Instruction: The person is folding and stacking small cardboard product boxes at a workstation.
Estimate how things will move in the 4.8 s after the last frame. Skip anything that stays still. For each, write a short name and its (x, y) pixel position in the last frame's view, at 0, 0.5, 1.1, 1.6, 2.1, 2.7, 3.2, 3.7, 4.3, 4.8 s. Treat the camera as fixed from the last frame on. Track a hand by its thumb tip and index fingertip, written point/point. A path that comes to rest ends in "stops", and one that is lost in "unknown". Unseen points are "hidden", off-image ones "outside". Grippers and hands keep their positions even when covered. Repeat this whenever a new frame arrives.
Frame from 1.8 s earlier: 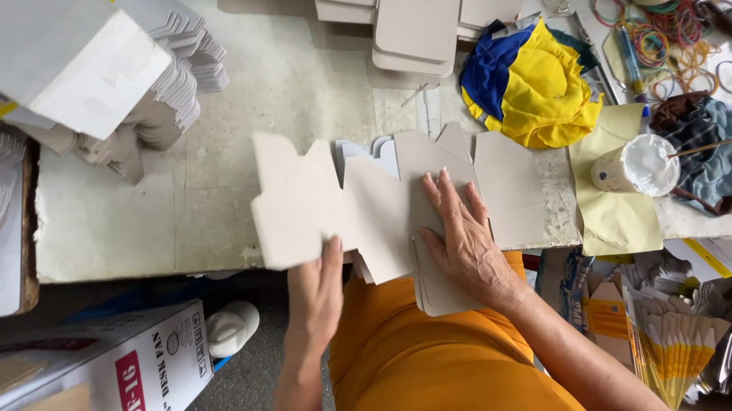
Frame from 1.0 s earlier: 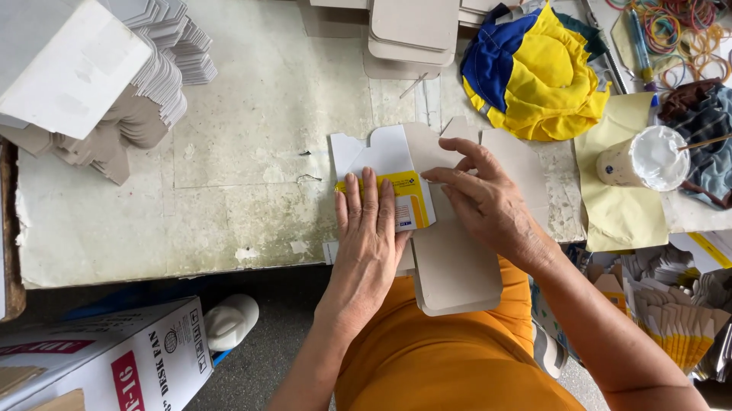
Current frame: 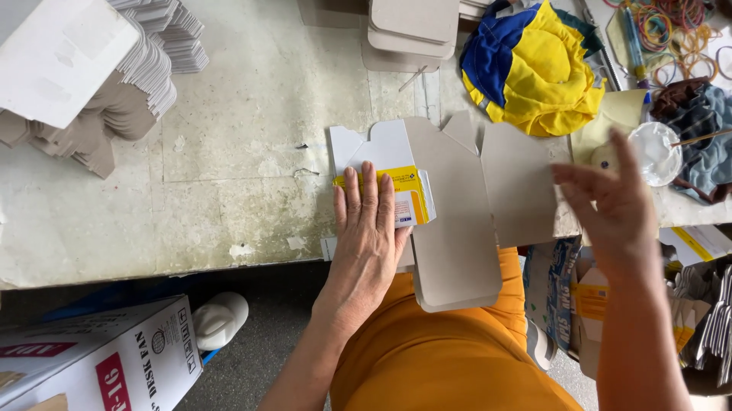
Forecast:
cardboard box blank with yellow print: (428, 204) (414, 204) (419, 207) (418, 213) (413, 209) (387, 131) hidden hidden hidden hidden
cardboard box blank with yellow print: (413, 18) (413, 18) (413, 18) outside (411, 86) (411, 195) (434, 210) (445, 209) (450, 222) (449, 219)
left hand: (411, 230)/(382, 179) (408, 232)/(381, 179) (395, 226)/(423, 196) (413, 234)/(423, 207) (411, 233)/(421, 204) (378, 251)/(378, 244) (383, 228)/(379, 176) (416, 234)/(394, 184) (417, 250)/(393, 200) (425, 247)/(395, 197)
right hand: (562, 191)/(604, 135) (439, 201)/(458, 135) (446, 186)/(452, 120) (405, 46)/outside unknown

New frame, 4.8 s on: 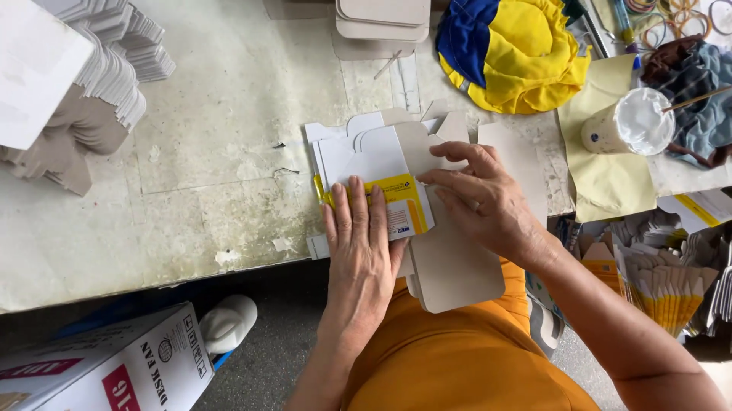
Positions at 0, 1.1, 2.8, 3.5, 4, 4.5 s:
cardboard box blank with yellow print: (432, 208) (432, 207) (413, 207) hidden hidden hidden
cardboard box blank with yellow print: (383, 10) (383, 10) outside (393, 205) (388, 206) (440, 212)
left hand: (411, 238)/(374, 190) (411, 238)/(375, 191) (405, 238)/(418, 198) (401, 255)/(395, 251) (338, 271)/(336, 253) (406, 244)/(378, 189)
right hand: (441, 192)/(423, 178) (460, 211)/(422, 196) (391, 42)/outside (472, 256)/(447, 181) (417, 226)/(426, 159) (621, 159)/(601, 124)

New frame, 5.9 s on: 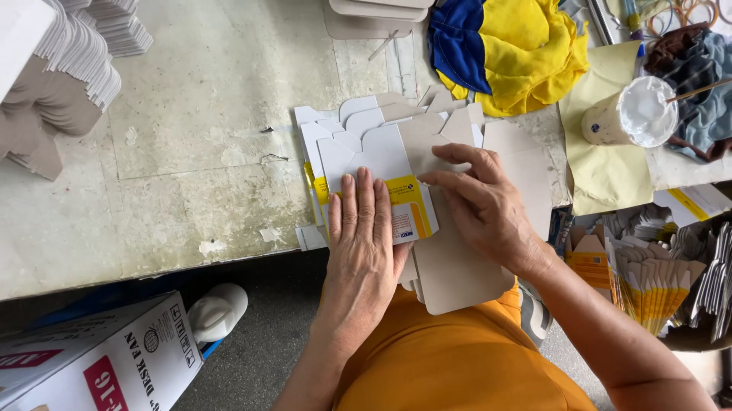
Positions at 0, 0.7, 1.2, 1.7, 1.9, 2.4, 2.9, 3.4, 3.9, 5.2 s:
cardboard box blank with yellow print: (435, 211) (431, 207) (426, 200) (414, 198) (413, 200) (409, 205) (408, 202) (406, 209) stops
yellow and blue cloth bundle: (508, 51) (508, 51) (508, 51) (508, 51) (508, 51) (508, 51) (508, 51) (502, 45) (461, 196) (542, 19)
left hand: (414, 247)/(378, 186) (413, 245)/(376, 186) (410, 232)/(374, 176) (396, 235)/(374, 165) (395, 232)/(389, 170) (397, 233)/(413, 192) (396, 233)/(413, 191) (389, 231)/(408, 192) (391, 235)/(393, 187) (386, 238)/(406, 200)
right hand: (448, 190)/(429, 176) (524, 205)/(515, 183) (521, 189)/(584, 99) (438, 199)/(439, 135) (436, 197)/(441, 141) unknown

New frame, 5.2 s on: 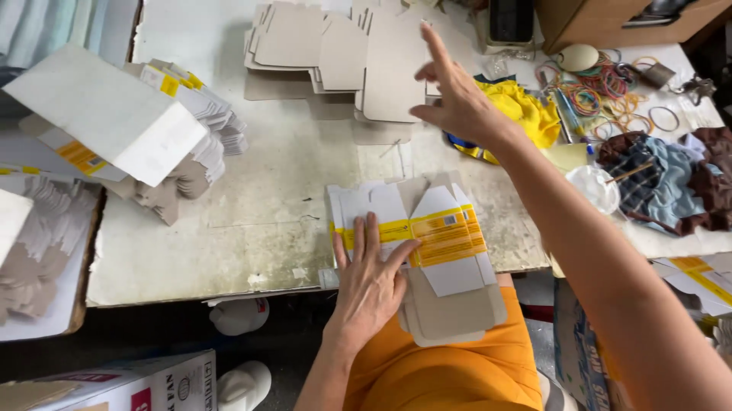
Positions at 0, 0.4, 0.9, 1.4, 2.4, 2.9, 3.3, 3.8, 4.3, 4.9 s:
cardboard box blank with yellow print: (412, 251) (411, 252) (412, 251) (408, 249) (383, 193) hidden hidden hidden hidden hidden
cardboard box blank with yellow print: (372, 55) (368, 47) (369, 57) (370, 51) (406, 232) (436, 235) (438, 241) (436, 247) (432, 247) (424, 246)
left hand: (399, 271)/(413, 238) (398, 271)/(411, 240) (400, 273)/(412, 239) (395, 270)/(410, 237) (366, 267)/(351, 232) (402, 262)/(375, 220) (401, 266)/(374, 222) (394, 270)/(371, 226) (397, 270)/(372, 227) (414, 275)/(376, 232)
right hand: (422, 110)/(432, 24) (398, 111)/(386, 36) (396, 123)/(380, 48) (387, 113)/(368, 51) (426, 271)/(458, 190) (555, 280)/(600, 259) outside outside outside (440, 239)/(422, 223)

